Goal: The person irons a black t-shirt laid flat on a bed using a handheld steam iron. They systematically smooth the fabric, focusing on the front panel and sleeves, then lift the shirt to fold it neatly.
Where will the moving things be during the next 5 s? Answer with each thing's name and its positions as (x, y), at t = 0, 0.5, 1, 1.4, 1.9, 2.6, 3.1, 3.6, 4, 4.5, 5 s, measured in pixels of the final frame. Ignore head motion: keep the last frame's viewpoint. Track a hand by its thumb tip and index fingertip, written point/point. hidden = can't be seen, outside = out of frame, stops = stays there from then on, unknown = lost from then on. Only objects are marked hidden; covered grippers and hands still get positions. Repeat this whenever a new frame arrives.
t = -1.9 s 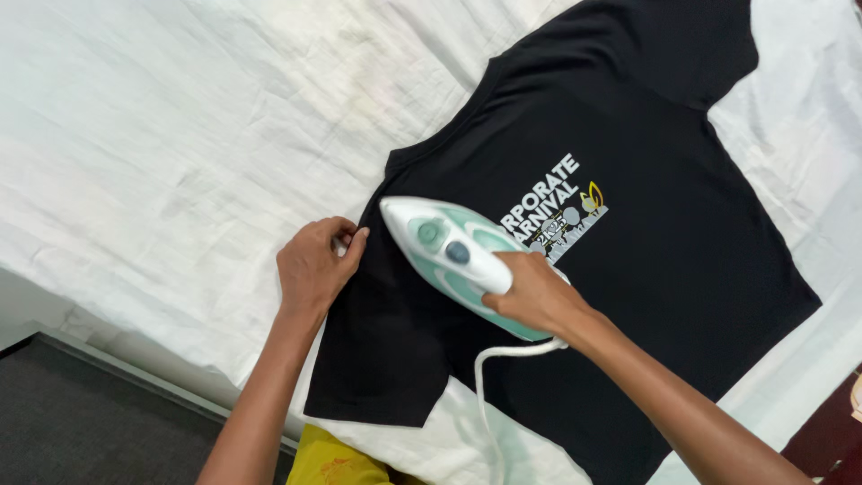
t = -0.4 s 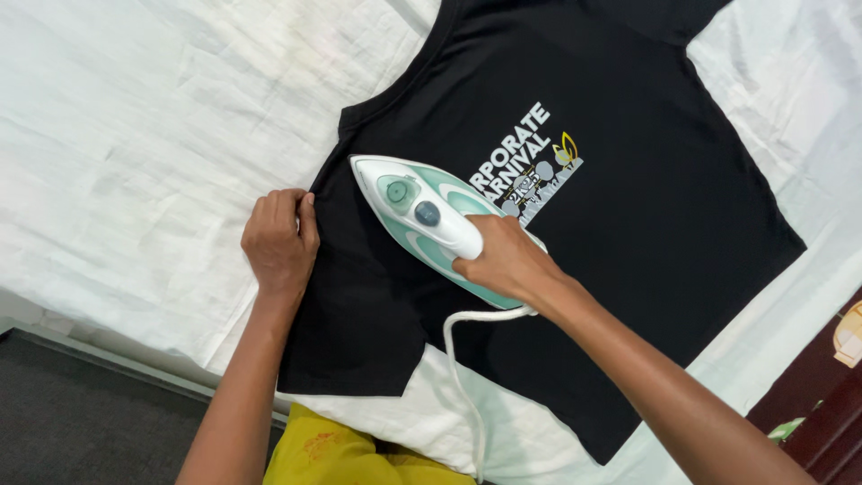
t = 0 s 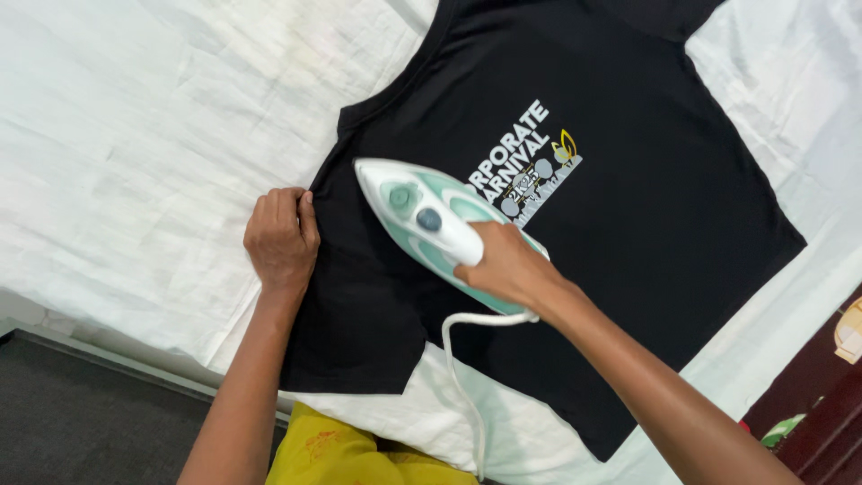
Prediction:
white and mint green steam iron: (451, 237) (456, 229) (458, 238) (485, 205) (472, 224) (474, 231) (474, 232) (478, 235) (487, 216) (524, 194) (591, 187)
left hand: (307, 190)/(304, 199) (300, 190)/(298, 199) (302, 186)/(298, 194) (311, 182)/(305, 161) (325, 192)/(336, 152) (322, 188)/(336, 147) (322, 187)/(334, 146) (317, 190)/(334, 145) stops
right hand: (459, 274)/(453, 247) (466, 270)/(460, 244) (471, 279)/(464, 252) (492, 245)/(495, 232) (489, 263)/(487, 247) (490, 271)/(482, 248) (490, 271)/(483, 249) (490, 270)/(481, 246) (493, 253)/(494, 232) (535, 231)/(538, 217) (599, 220)/(604, 213)

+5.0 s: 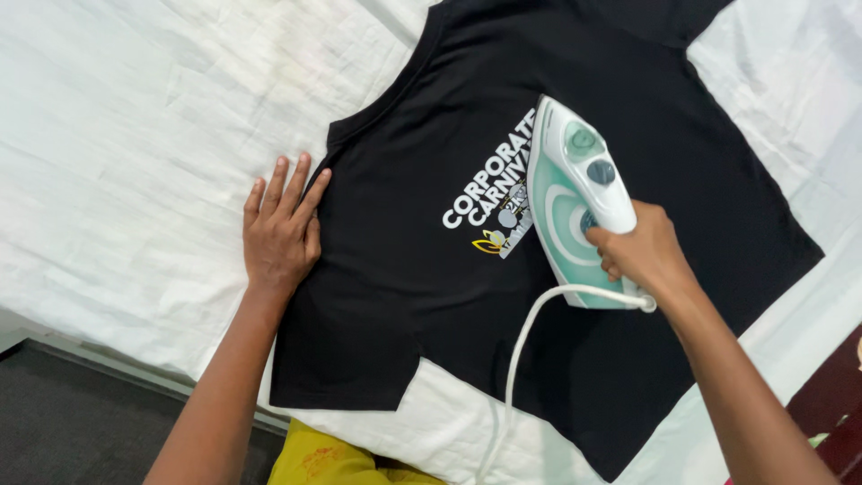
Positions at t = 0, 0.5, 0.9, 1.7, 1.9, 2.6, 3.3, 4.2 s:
white and mint green steam iron: (585, 206) (636, 209) (699, 225) (653, 27) (658, 99) (661, 107) outside outside
left hand: (309, 212)/(326, 170) (312, 209)/(326, 168) (321, 184)/(327, 148) (470, 81)/(471, 22) (473, 79)/(475, 20) (476, 57)/outside (477, 28)/outside outside
right hand: (592, 239)/(598, 232) (639, 241)/(643, 238) (701, 249)/(706, 245) (659, 57)/(665, 52) (667, 125)/(672, 119) (666, 130)/(674, 126) outside outside

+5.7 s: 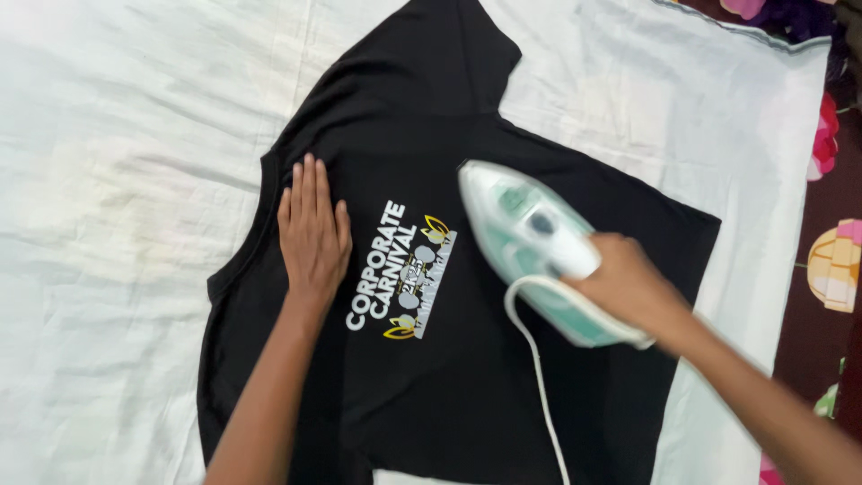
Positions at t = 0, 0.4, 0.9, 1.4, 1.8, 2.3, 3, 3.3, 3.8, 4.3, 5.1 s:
white and mint green steam iron: (550, 256) (537, 293) (638, 342) (683, 281) (715, 370) (754, 406) (737, 436) (751, 378) (732, 403) outside outside
left hand: (340, 202)/(317, 163) (362, 332)/(340, 295) (374, 340)/(352, 302) (385, 354)/(362, 319) (493, 417)/(485, 375) (497, 425)/(492, 384) unknown
right hand: (556, 282)/(565, 264) (548, 310)/(554, 295) (644, 359)/(648, 362) (688, 283)/(687, 294) (727, 381)/(727, 386) (761, 419)/(760, 420) (743, 449)/(740, 451) (762, 383)/(756, 388) (745, 408)/(740, 415) outside outside

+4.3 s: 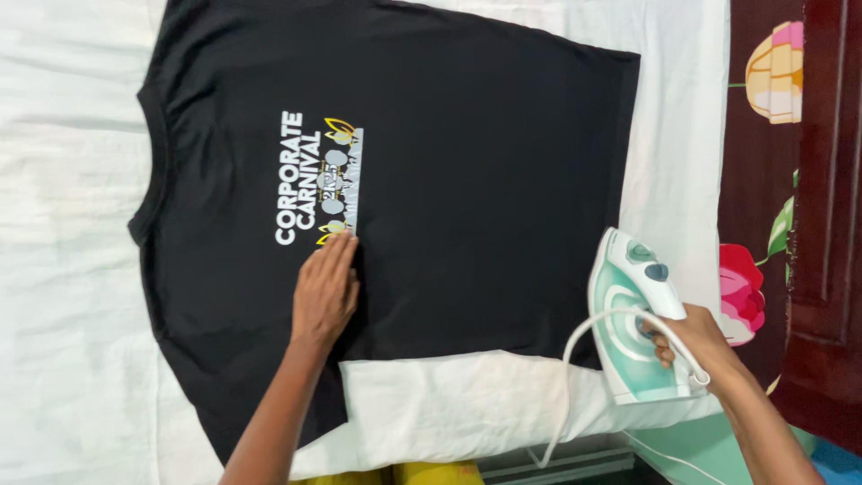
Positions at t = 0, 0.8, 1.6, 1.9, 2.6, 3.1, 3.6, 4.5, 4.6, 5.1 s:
white and mint green steam iron: (642, 321) (449, 288) (531, 274) (548, 269) (582, 300) (605, 286) (624, 276) (521, 219) (466, 212) (308, 234)
left hand: (351, 272)/(349, 236) (276, 283)/(276, 243) (342, 260)/(333, 222) (361, 261)/(350, 225) (365, 264)/(355, 229) (365, 264)/(354, 227) (363, 259)/(352, 221) (292, 258)/(284, 224) (271, 259)/(260, 225) (148, 260)/(142, 261)
right hand: (644, 322)/(643, 328) (465, 312)/(459, 292) (541, 287)/(544, 278) (560, 283)/(562, 286) (592, 315)/(593, 318) (613, 300)/(614, 303) (633, 288)/(632, 290) (533, 239)/(536, 227) (480, 239)/(480, 224) (336, 252)/(321, 238)

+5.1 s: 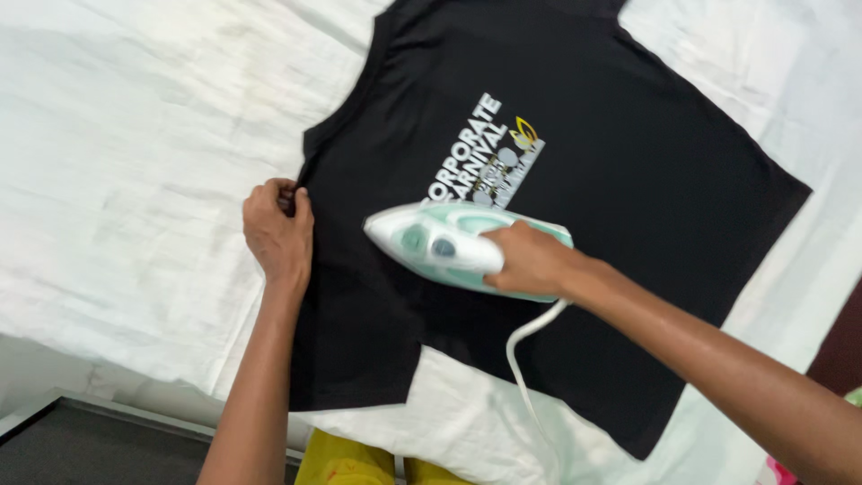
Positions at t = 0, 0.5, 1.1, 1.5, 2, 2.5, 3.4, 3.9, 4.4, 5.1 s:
white and mint green steam iron: (471, 249) (458, 201) (449, 199) (458, 147) (473, 160) (527, 90) (614, 93) (682, 180) (732, 207) (763, 292)
left hand: (300, 192)/(293, 188) (299, 187)/(294, 190) (299, 186)/(296, 189) (301, 187)/(298, 192) (303, 186)/(299, 190) (299, 186)/(297, 191) (297, 185)/(291, 190) (366, 209)/(341, 173) (456, 234)/(436, 194) (457, 236)/(440, 195)
right hand: (494, 281)/(479, 258) (482, 231)/(473, 215) (470, 229)/(466, 209) (474, 163)/(481, 150) (495, 179)/(495, 156) (546, 107)/(550, 96) (628, 114)/(635, 111) (696, 195)/(700, 201) (741, 225)/(743, 232) (779, 310)/(777, 317)

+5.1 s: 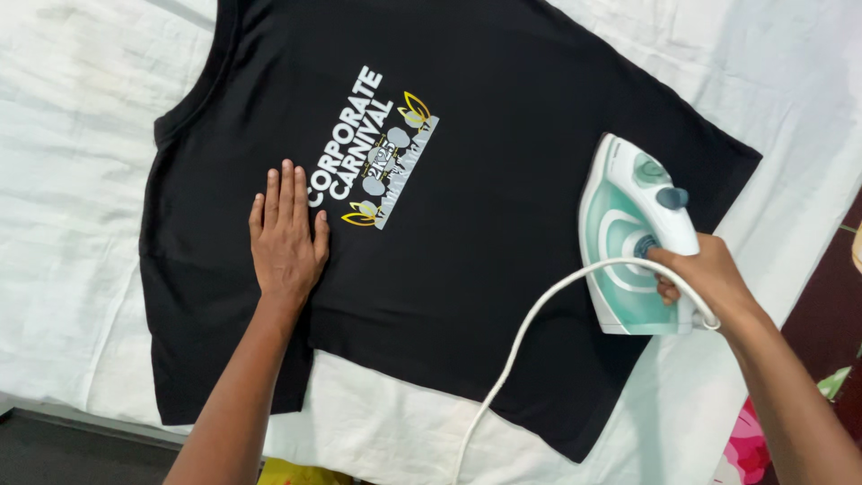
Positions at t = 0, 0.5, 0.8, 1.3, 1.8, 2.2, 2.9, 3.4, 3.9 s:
white and mint green steam iron: (637, 240) (667, 262) (708, 234) (707, 246) (662, 382) (569, 267) (330, 288) (313, 298) (264, 271)
left hand: (322, 212)/(298, 171) (322, 217)/(299, 175) (322, 218)/(301, 174) (322, 212)/(300, 167) (321, 215)/(301, 170) (208, 220)/(202, 185) (120, 234)/(117, 238) (124, 226)/(129, 237) (121, 232)/(121, 238)
right hand: (650, 256)/(652, 264) (676, 278)/(674, 287) (720, 247)/(719, 253) (722, 255)/(722, 262) (677, 358)/(671, 370) (573, 293)/(581, 284) (345, 323)/(343, 293) (340, 341)/(332, 322) (282, 305)/(277, 284)

